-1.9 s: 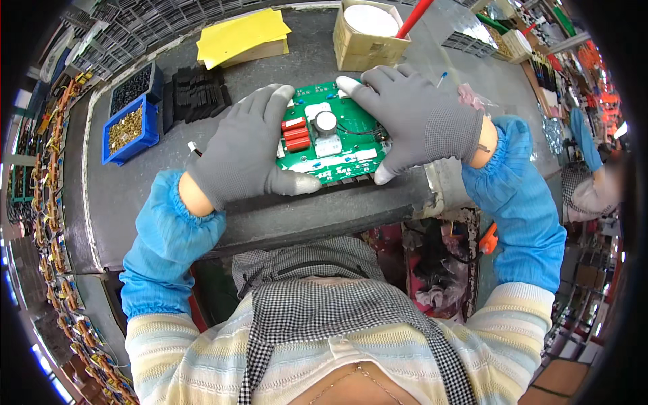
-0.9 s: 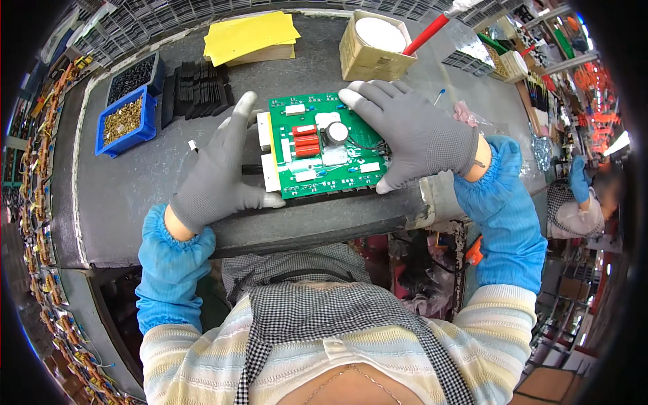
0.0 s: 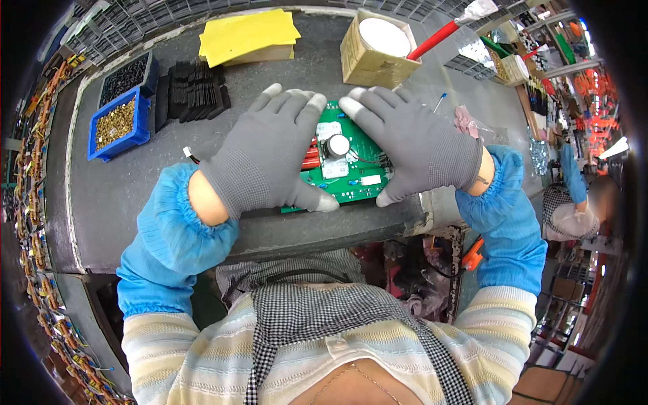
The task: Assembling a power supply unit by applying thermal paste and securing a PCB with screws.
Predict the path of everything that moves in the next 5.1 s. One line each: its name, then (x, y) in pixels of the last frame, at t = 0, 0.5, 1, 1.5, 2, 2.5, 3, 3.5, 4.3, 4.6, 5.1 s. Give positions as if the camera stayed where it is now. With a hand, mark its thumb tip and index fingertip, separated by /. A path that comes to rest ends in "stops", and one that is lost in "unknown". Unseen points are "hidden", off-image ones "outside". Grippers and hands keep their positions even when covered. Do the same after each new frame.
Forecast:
green circuit board assembly: (344, 155) (344, 159) (350, 154) (346, 153) (341, 155) (345, 143) (348, 144) (343, 143) (348, 141) (345, 142) (349, 152)
left hand: (327, 205)/(320, 98) (328, 213)/(321, 103) (328, 205)/(314, 98) (188, 140)/(162, 100) (170, 168)/(175, 152) (260, 202)/(243, 182) (311, 164)/(300, 70) (306, 168)/(318, 85) (309, 160)/(318, 87) (309, 159)/(317, 83) (309, 162)/(313, 94)
right hand: (385, 189)/(350, 99) (382, 203)/(353, 108) (344, 191)/(337, 93) (346, 192)/(335, 96) (348, 184)/(318, 90) (346, 178)/(316, 88) (344, 174)/(322, 81) (334, 179)/(331, 97) (322, 163)/(344, 106) (328, 172)/(349, 118) (324, 190)/(348, 158)

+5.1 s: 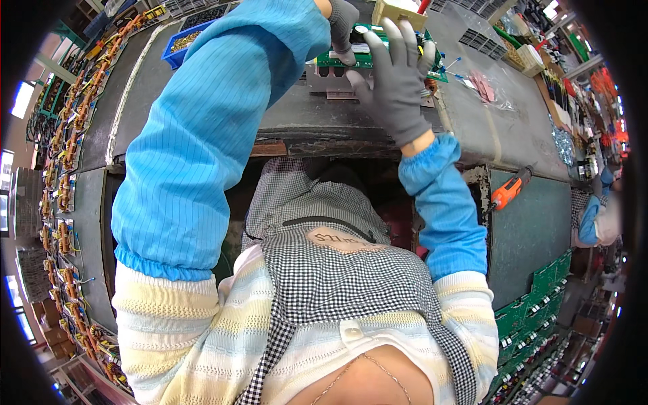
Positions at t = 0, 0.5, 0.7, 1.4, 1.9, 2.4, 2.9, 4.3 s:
left hand: (340, 63)/(345, 26) (340, 60)/(332, 38) (340, 59)/(331, 38) (339, 57)/(331, 38) (340, 56)/(331, 37) (344, 58)/(336, 40) (343, 57)/(337, 37) (340, 56)/(331, 35)

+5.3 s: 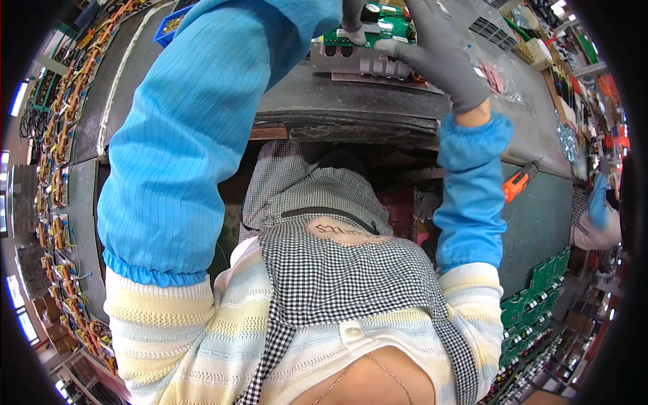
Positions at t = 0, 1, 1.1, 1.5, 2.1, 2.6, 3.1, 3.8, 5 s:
green circuit board assembly: (377, 33) (387, 24) (382, 26) (383, 27) (379, 25) (379, 26) (376, 26) (379, 31) (379, 31)
red and black cable with white connector: hidden hidden (275, 49) (274, 47) (270, 48) (274, 48) (269, 48) (287, 40) (315, 12)
left hand: (357, 40)/(345, 11) (316, 58)/(305, 45) (329, 67)/(317, 53) (339, 59)/(320, 51) (340, 57)/(320, 54) (339, 54)/(320, 55) (332, 54)/(314, 53) (280, 15)/(278, 21) (323, 15)/(303, 26)
right hand: (384, 48)/outside (392, 54)/outside (394, 53)/outside (386, 58)/outside (389, 56)/outside (381, 58)/outside (378, 53)/outside (377, 60)/outside (369, 67)/(355, 5)

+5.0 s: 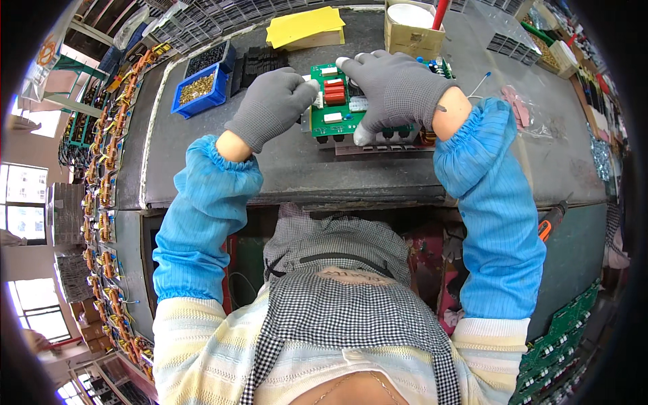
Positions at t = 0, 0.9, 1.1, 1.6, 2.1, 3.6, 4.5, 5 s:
red and black cable with white connector: (308, 81) (318, 95) (321, 98) (312, 103) (306, 100) stops
orange and black electric screwdriver: (550, 222) (550, 222) (550, 222) (550, 222) (550, 222) (550, 222) (528, 226) (619, 238)
left hand: (314, 87)/(300, 97) (322, 84)/(312, 104) (318, 93)/(308, 90) (311, 109)/(312, 96) (293, 120)/(290, 95) (211, 87)/(214, 81) (180, 74)/(188, 73) (268, 91)/(285, 85)
right hand: (368, 138)/(348, 63) (359, 133)/(347, 63) (360, 138)/(348, 67) (361, 144)/(349, 75) (368, 145)/(351, 68) (364, 140)/(348, 63) (540, 225)/(541, 212) unknown

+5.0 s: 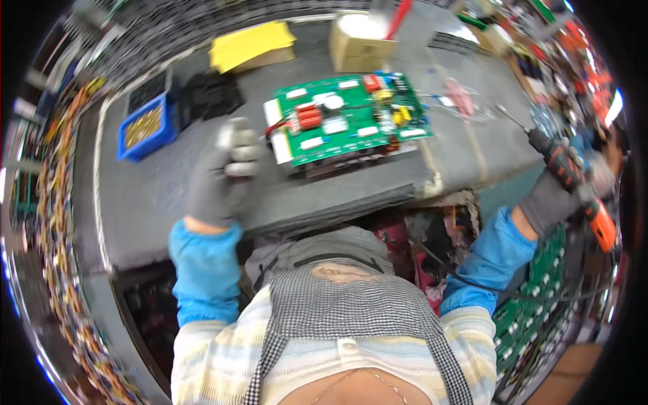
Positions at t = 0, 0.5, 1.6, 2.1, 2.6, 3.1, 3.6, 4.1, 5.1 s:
orange and black electric screwdriver: (574, 182) (386, 113) (386, 103) (434, 121) (445, 134) (464, 110) (369, 39) (348, 30) outside
black flat bracket: hidden hidden hidden (165, 131) (176, 170) (225, 150) (234, 142) stops
small brass screw: hidden (247, 161) (231, 146) (269, 141) (274, 151) (283, 123) (238, 124) (235, 123) hidden
left hand: (216, 134)/(232, 123) (229, 151)/(254, 162) (202, 139)/(213, 130) (174, 144)/(170, 150) (187, 181)/(170, 177) (238, 127)/(245, 146) (246, 120)/(257, 138) (247, 120)/(261, 133) (206, 139)/(220, 128)
right hand: (590, 188)/(585, 152) (495, 110)/(414, 17) (468, 90)/(408, 51) (515, 135)/(461, 65) (526, 148)/(472, 75) (544, 133)/(492, 49) (381, 14)/outside (337, 6)/outside (142, 30)/(160, 19)

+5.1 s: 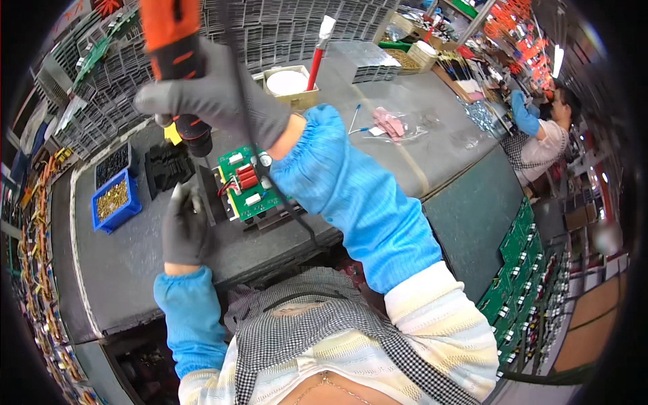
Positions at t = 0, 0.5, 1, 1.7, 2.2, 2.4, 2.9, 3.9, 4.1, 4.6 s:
orange and black electric screwdriver: (178, 61) (274, 109) (278, 132) (293, 129) (295, 130) (290, 132) (317, 115) (214, 118) (191, 133) (510, 149)
black flat bracket: (210, 194) (210, 194) (210, 194) (210, 194) (210, 194) (210, 194) (210, 194) (224, 195) (223, 195) (217, 191)
small brass screw: hidden hidden (203, 217) (206, 224) (209, 223) (207, 225) (214, 210) (204, 218) (192, 225) hidden
left hand: (182, 192)/(193, 182) (192, 216)/(195, 199) (213, 222)/(212, 222) (219, 228)/(212, 220) (221, 224)/(209, 215) (219, 225)/(207, 220) (241, 247)/(173, 174) (248, 222)/(208, 153) (248, 223)/(208, 155) (240, 234)/(192, 161)
right hand: (141, 101)/(150, 91) (290, 81)/(249, 44) (311, 99)/(255, 60) (331, 94)/(275, 67) (323, 95)/(276, 70) (312, 100)/(273, 75) (352, 89)/(300, 50) (183, 108)/(189, 93) (161, 149)/(168, 148) (472, 186)/(468, 98)

